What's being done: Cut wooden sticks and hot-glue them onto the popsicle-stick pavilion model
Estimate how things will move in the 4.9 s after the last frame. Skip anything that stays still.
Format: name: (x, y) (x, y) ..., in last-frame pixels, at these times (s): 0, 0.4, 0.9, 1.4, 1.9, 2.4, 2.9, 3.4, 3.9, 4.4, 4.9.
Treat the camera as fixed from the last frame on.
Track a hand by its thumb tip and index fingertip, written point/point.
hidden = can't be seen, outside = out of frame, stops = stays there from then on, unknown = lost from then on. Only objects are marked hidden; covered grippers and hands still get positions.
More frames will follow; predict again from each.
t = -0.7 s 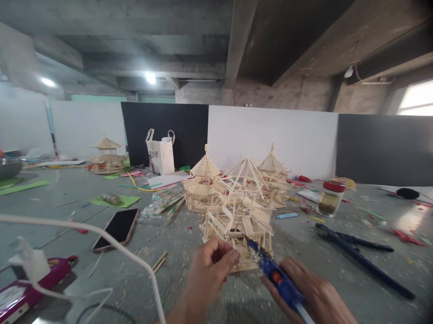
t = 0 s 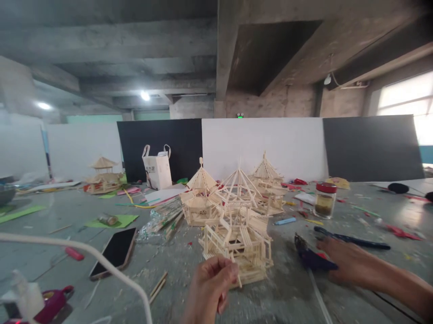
blue hot glue gun: (303, 268) (312, 258) stops
short wooden stick: (237, 273) (243, 272) (242, 248) (240, 241) (239, 239) (238, 240) (238, 237) stops
left hand: (237, 263)/(234, 278) (244, 265)/(241, 278) (229, 245)/(229, 247) (233, 224)/(237, 227) (234, 224)/(238, 226) (236, 229)/(242, 234) (232, 231)/(247, 233) stops

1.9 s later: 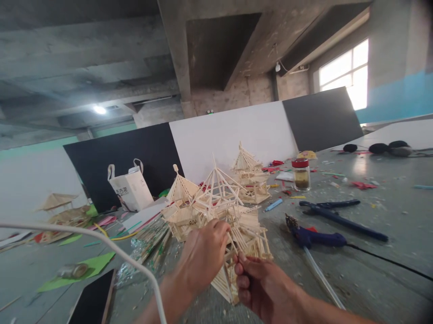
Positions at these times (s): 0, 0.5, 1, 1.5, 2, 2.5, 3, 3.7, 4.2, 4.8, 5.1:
left hand: (225, 235)/(231, 235) (229, 241)/(237, 243) (225, 244)/(242, 240) (224, 246)/(242, 237) (224, 245)/(243, 236) (225, 243)/(242, 236) (224, 245)/(242, 236) (224, 247)/(243, 238) (222, 248)/(239, 236) (224, 250)/(243, 238) (224, 250)/(243, 237)

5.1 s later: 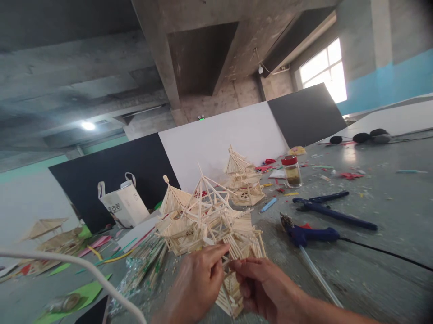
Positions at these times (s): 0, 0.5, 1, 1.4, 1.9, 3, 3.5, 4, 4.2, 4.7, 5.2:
short wooden stick: hidden outside outside outside outside outside outside (230, 291) (232, 279) (232, 273) (232, 270)
left hand: (218, 263)/(236, 247) outside outside outside outside outside outside (231, 278)/(228, 301) (224, 276)/(225, 294) (228, 269)/(232, 263) (226, 259)/(232, 258)
right hand: (233, 266)/(236, 274) outside unknown

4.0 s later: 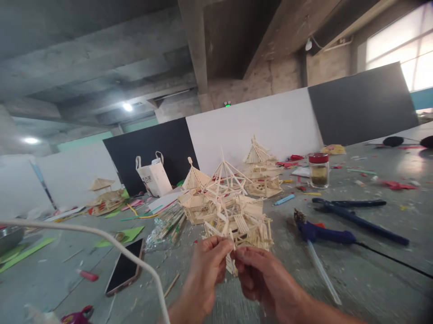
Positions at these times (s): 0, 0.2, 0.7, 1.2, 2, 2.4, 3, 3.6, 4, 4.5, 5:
short wooden stick: (233, 246) (236, 239) (237, 236) (237, 235) (236, 228) stops
left hand: (235, 240)/(231, 254) (230, 238)/(229, 250) (234, 234)/(238, 232) (234, 227)/(239, 228) (226, 224)/(237, 224) (222, 224)/(236, 224) (224, 224)/(235, 226) (225, 223)/(238, 224) stops
right hand: (236, 250)/(240, 267) (238, 247)/(243, 264) (238, 242)/(244, 255) (239, 242)/(242, 251) (237, 233)/(242, 249) (238, 231)/(238, 246) (238, 234)/(233, 239) stops

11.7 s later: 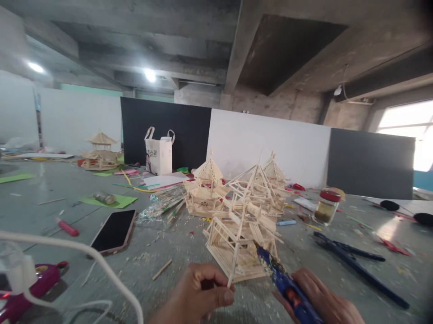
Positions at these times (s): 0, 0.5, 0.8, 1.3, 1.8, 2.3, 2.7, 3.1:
short wooden stick: (233, 268) (234, 268) (231, 270) (224, 278) (246, 272) (256, 241) (256, 236) (252, 233)
left hand: (237, 292)/(231, 296) (236, 293)/(230, 297) (235, 286)/(230, 293) (231, 275)/(225, 286) (254, 271)/(240, 283) (245, 240)/(255, 234) (245, 231)/(259, 235) (245, 225)/(253, 231)

